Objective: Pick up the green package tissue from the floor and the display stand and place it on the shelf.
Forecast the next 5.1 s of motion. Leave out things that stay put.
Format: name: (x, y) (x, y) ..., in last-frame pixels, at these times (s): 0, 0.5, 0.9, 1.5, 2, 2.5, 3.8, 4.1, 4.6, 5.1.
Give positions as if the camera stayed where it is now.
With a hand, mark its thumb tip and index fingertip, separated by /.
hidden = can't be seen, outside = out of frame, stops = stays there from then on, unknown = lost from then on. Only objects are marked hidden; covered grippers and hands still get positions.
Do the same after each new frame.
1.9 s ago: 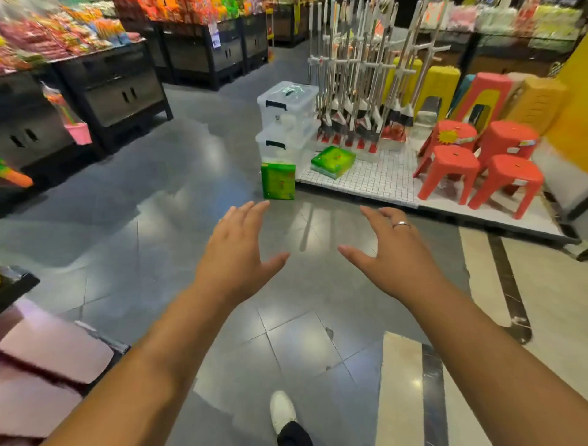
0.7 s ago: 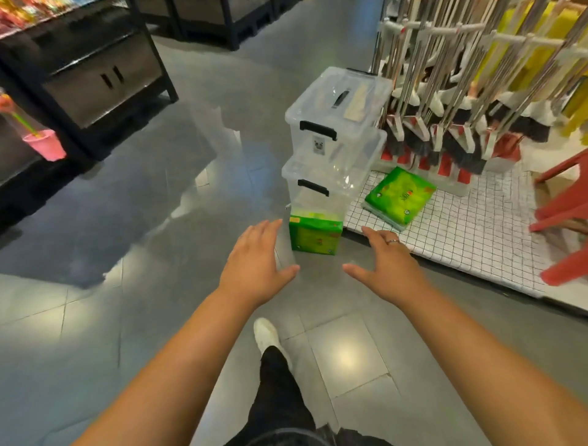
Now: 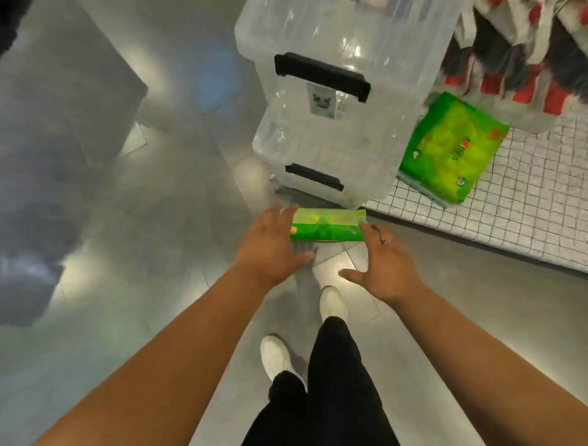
green tissue package: (328, 225) (326, 231) (330, 234) (355, 267) (429, 379) outside hidden hidden hidden hidden
left hand: (313, 246)/(292, 196) (303, 238)/(301, 202) (302, 236)/(304, 206) (313, 273)/(322, 234) outside/(437, 369) unknown
right hand: (338, 264)/(362, 218) (345, 246)/(347, 206) (352, 242)/(353, 213) (377, 292)/(397, 252) outside unknown

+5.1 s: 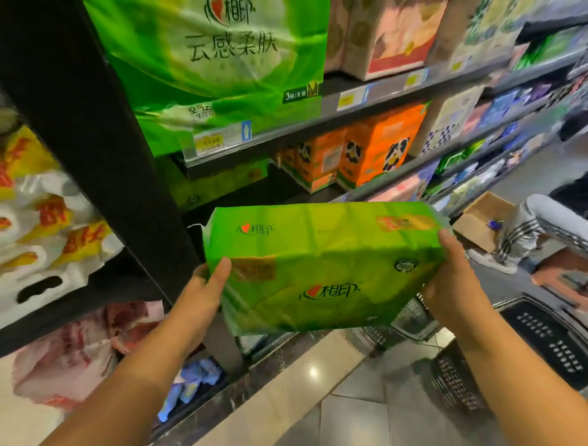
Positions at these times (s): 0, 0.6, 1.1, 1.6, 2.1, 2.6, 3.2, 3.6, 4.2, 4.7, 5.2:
green tissue package: (326, 267) (331, 173) (329, 165) (303, 171) (279, 179) (269, 187) (256, 194) (251, 191) (241, 185) (232, 177) (237, 179)
left hand: (227, 251)/(232, 255) (262, 213)/(236, 203) (276, 213)/(230, 186) (277, 211)/(215, 183) (239, 208)/(200, 205) (248, 227)/(221, 213) (244, 226)/(214, 203) (241, 226)/(211, 203) (234, 228)/(214, 201) (232, 225)/(211, 195) (233, 226)/(212, 201)
right hand: (428, 222)/(412, 214) (382, 158)/(384, 136) (362, 150)/(361, 129) (335, 158)/(336, 139) (304, 174)/(313, 159) (295, 192)/(305, 180) (278, 191)/(285, 194) (284, 198)/(294, 183) (268, 208)/(268, 197) (261, 207)/(254, 188) (267, 206)/(259, 187)

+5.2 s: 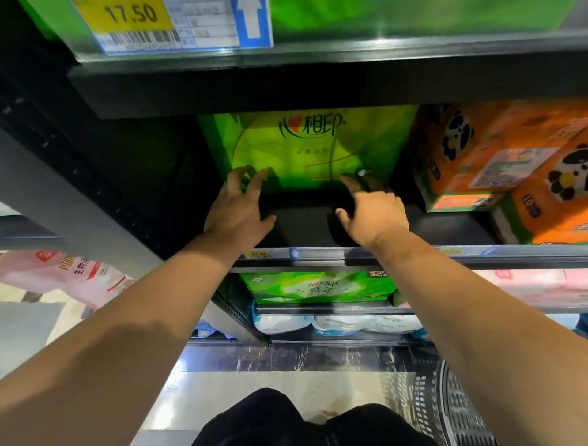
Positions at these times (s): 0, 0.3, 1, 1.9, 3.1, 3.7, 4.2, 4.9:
left hand: (274, 215)/(261, 166) (272, 233)/(253, 177) outside unknown
right hand: (340, 206)/(344, 172) (335, 218)/(344, 179) (103, 410)/(110, 327) unknown

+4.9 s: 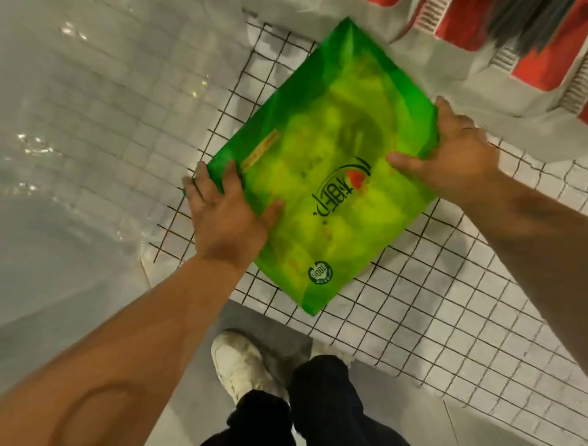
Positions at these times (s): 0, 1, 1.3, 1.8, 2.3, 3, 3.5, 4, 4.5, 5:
green tissue package: (326, 170) (354, 245) (374, 272) outside hidden hidden hidden hidden hidden hidden
left hand: (278, 200)/(228, 162) (272, 206)/(224, 170) (287, 244)/(246, 183) unknown
right hand: (389, 158)/(442, 106) (438, 183)/(458, 158) (508, 212)/(522, 199) unknown

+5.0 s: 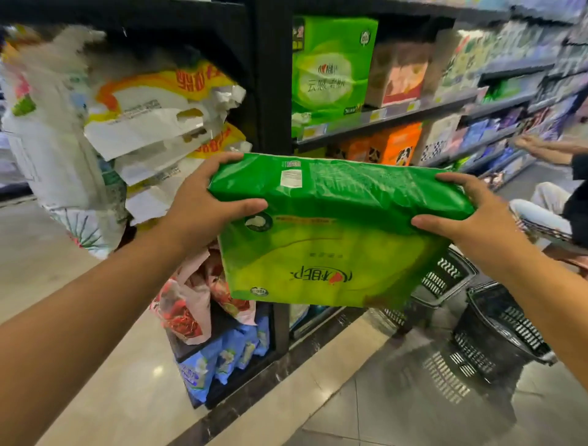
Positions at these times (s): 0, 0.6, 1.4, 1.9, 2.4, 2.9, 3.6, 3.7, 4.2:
green tissue package: (333, 230) (364, 174) (358, 160) (347, 156) (334, 165) (330, 167) (318, 175) (316, 177) (312, 179)
left hand: (268, 201)/(251, 153) (330, 175)/(313, 141) (340, 184)/(321, 160) (329, 174)/(313, 159) (315, 186)/(306, 171) (318, 179)/(296, 169) (317, 196)/(301, 179) (315, 198)/(299, 181) (312, 202)/(296, 182)
right hand: (414, 216)/(429, 173) (404, 167)/(402, 141) (384, 169)/(383, 144) (368, 162)/(371, 144) (355, 167)/(356, 149) (345, 162)/(349, 154) (339, 178)/(340, 166) (338, 182)/(334, 170) (335, 185)/(325, 175)

